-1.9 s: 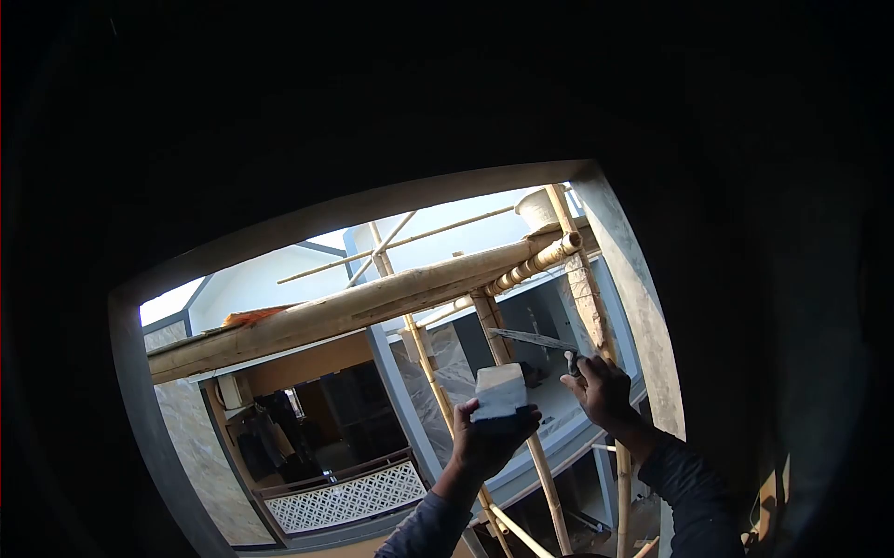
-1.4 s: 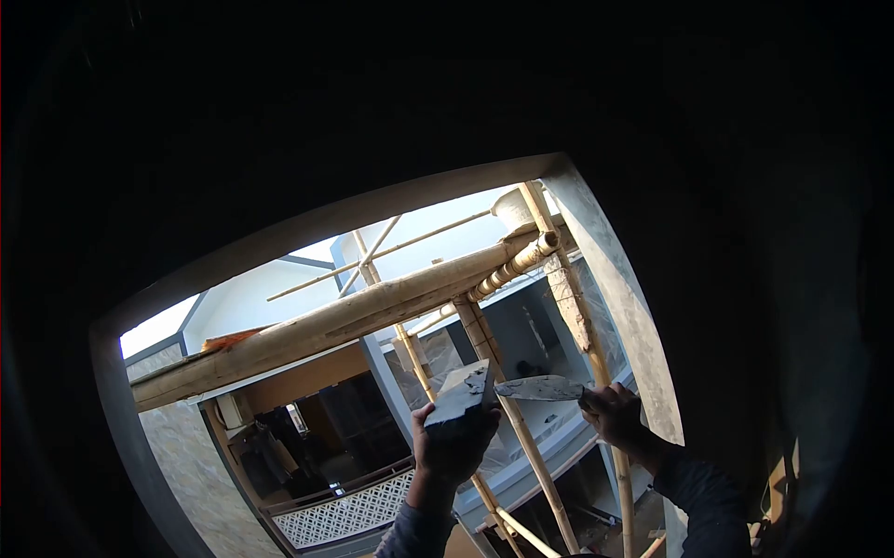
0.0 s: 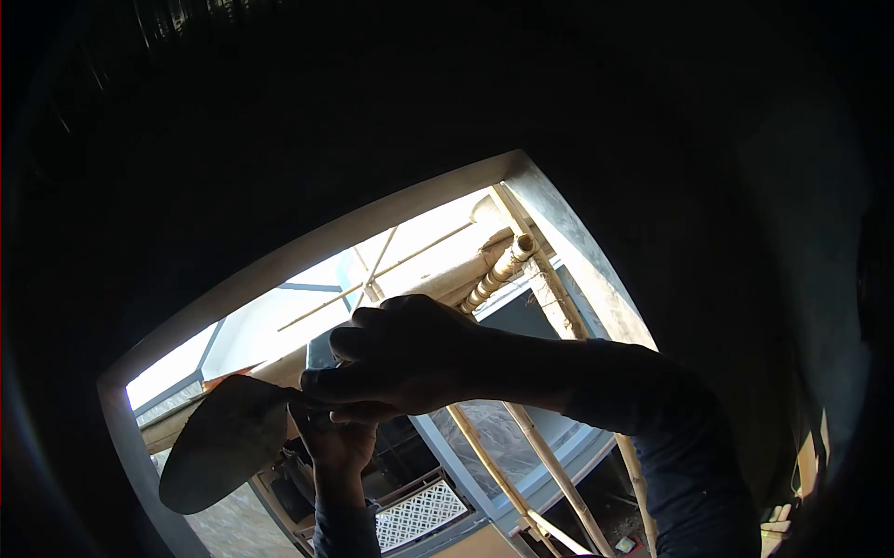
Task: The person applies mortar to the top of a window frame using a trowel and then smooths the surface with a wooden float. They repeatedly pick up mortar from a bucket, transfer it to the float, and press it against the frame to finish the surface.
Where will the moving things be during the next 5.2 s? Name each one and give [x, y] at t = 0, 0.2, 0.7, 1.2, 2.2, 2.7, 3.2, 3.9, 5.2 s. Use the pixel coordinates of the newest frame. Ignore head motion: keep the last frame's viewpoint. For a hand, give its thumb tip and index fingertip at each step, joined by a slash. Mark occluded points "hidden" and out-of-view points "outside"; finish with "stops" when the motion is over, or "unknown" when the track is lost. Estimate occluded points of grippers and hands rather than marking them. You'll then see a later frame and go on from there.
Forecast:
steel trowel with wooden handle: [230, 438] [235, 456] [245, 416] [234, 411] [460, 198] [428, 208] [406, 269] [559, 500] [572, 232]
rectangular mortar-coated float: [324, 356] [325, 356] [305, 346] [317, 427] [328, 412] [338, 406] [383, 403] [497, 507] hidden
left hand: [294, 385]/[332, 359] [290, 393]/[325, 368] [264, 413]/[308, 372] [246, 419]/[295, 375] [297, 431]/[345, 401] [308, 423]/[357, 396] [350, 415]/[399, 389] [471, 525]/[499, 518] outside/[491, 548]
right hand: [342, 417]/[308, 384] [350, 425]/[316, 391] [360, 397]/[333, 360] [345, 400]/[320, 369] [487, 206]/[500, 213] [452, 216]/[471, 229] [456, 283]/[474, 289] [591, 503]/[593, 487] [576, 239]/[583, 234]

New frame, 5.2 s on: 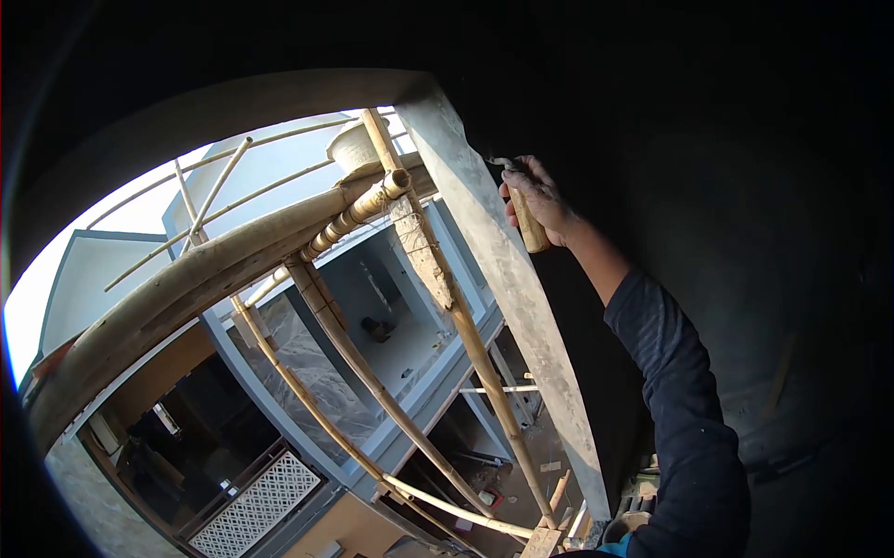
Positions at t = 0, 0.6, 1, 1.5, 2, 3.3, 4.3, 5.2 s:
steel trowel with wooden handle: [497, 162] [495, 116] [487, 114] [488, 108] [434, 84] [476, 103] [327, 84] [306, 130]
rectangular mortar-coated float: hidden hidden [359, 347] [378, 351] [372, 358] [384, 363] [374, 352] [389, 339]
left hand: [390, 552]/[404, 532] [357, 533]/[362, 517] [342, 383]/[365, 327] [363, 376]/[384, 336] [362, 380]/[379, 345] [375, 381]/[392, 351] [372, 381]/[389, 337] [371, 357]/[399, 324]
right hand: [504, 168]/[507, 167] [503, 112]/[503, 116] [493, 109]/[494, 114] [486, 102]/[490, 106] [452, 97]/[454, 93] [472, 97]/[477, 104] [363, 95]/[369, 100] [378, 170]/[378, 173]

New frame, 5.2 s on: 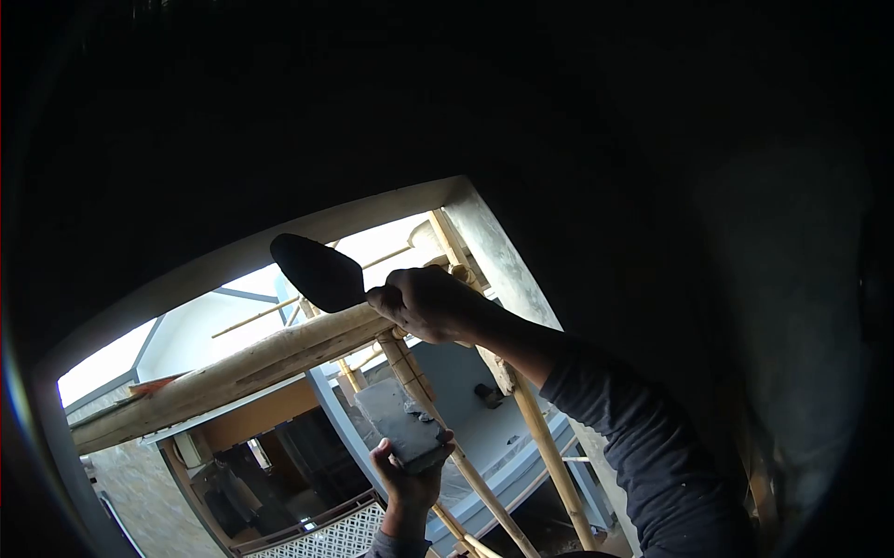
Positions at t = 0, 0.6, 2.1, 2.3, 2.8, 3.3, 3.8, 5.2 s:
steel trowel with wooden handle: [323, 275] [415, 126] [521, 374] [497, 233] [454, 193] [412, 206] [400, 207] [336, 230]
rectangular mortar-coated float: [402, 424] [387, 417] [417, 435] [367, 356] [276, 272] [195, 315] [211, 321] [237, 347]
left hand: [381, 436]/[417, 413] [366, 431]/[406, 406] [397, 455]/[437, 423] [361, 379]/[387, 341] [315, 275]/[262, 260] [259, 339]/[239, 297] [262, 332]/[214, 314] [277, 355]/[233, 342]
right hand: [376, 303]/[388, 299] [452, 175]/[463, 167] [555, 390]/[559, 376] [518, 288]/[527, 281] [474, 205]/[479, 205] [438, 211]/[457, 223] [431, 208]/[443, 218] [356, 240]/[378, 244]

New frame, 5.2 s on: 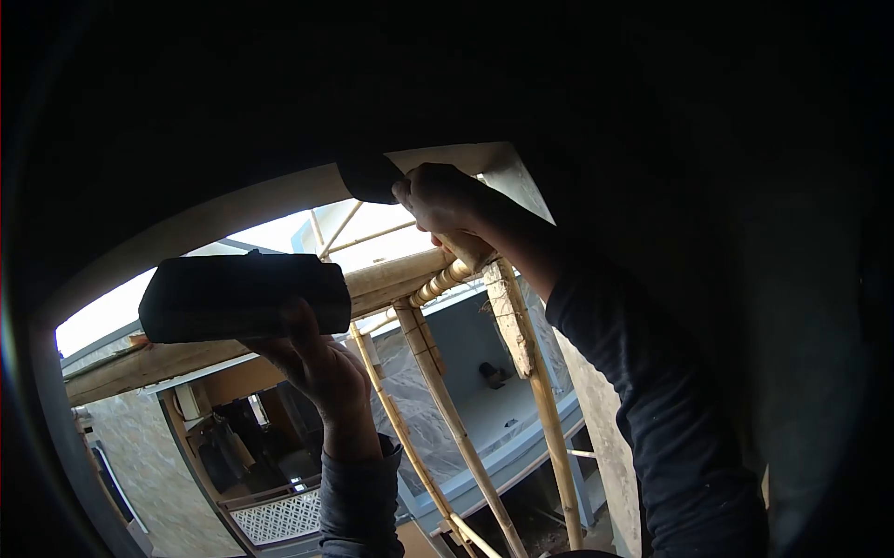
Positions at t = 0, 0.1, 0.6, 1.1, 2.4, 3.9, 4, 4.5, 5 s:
steel trowel with wooden handle: [372, 179] [383, 176] [298, 196] [407, 173] [140, 259] [662, 484] [685, 556] outside outside
rectangular mortar-coated float: [246, 297] [232, 309] [136, 361] [94, 371] [61, 421] [342, 534] outside outside outside
left hand: [292, 310]/[242, 291] [265, 320]/[218, 297] [161, 371]/[133, 353] [110, 385]/[93, 366] [97, 426]/[65, 417] [342, 548]/[354, 529] outside/[395, 556] outside outside
right hand: [393, 191]/[416, 199] [403, 188]/[426, 191] [327, 234]/[317, 209] [406, 201]/[425, 184] [136, 287]/[150, 278] [673, 498]/[667, 512] outside outside outside

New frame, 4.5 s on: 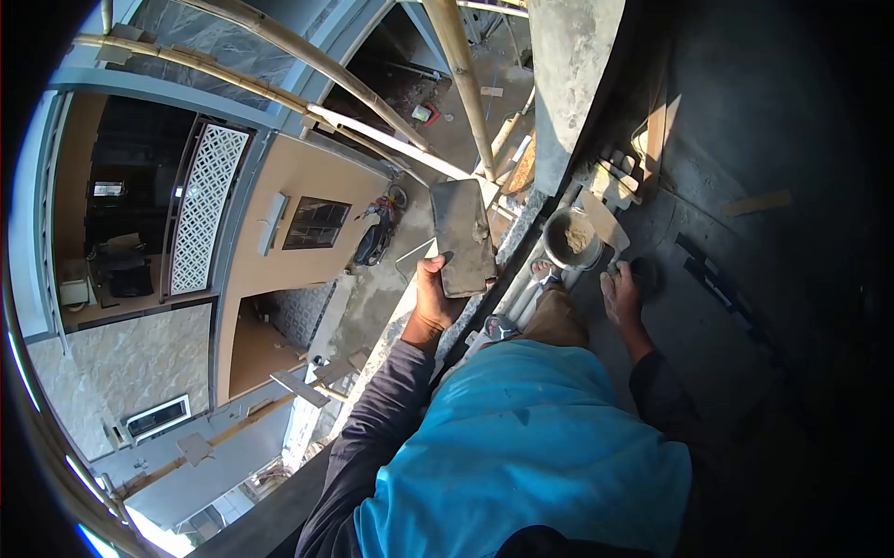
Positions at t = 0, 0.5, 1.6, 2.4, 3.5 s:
steel trowel with wooden handle: [605, 225] [546, 269] [555, 247] [555, 247] hidden
rectangular mortar-coated float: [462, 237] [499, 239] [493, 281] [449, 410] [441, 343]
left hand: [438, 254]/[476, 232] [483, 256]/[504, 250] [480, 293]/[487, 288] [459, 402]/[456, 416] [436, 354]/[440, 346]
right hand: [602, 273]/[612, 265] [573, 296]/[583, 282] [516, 262]/[514, 271] [491, 271]/[499, 264] [432, 319]/[442, 327]

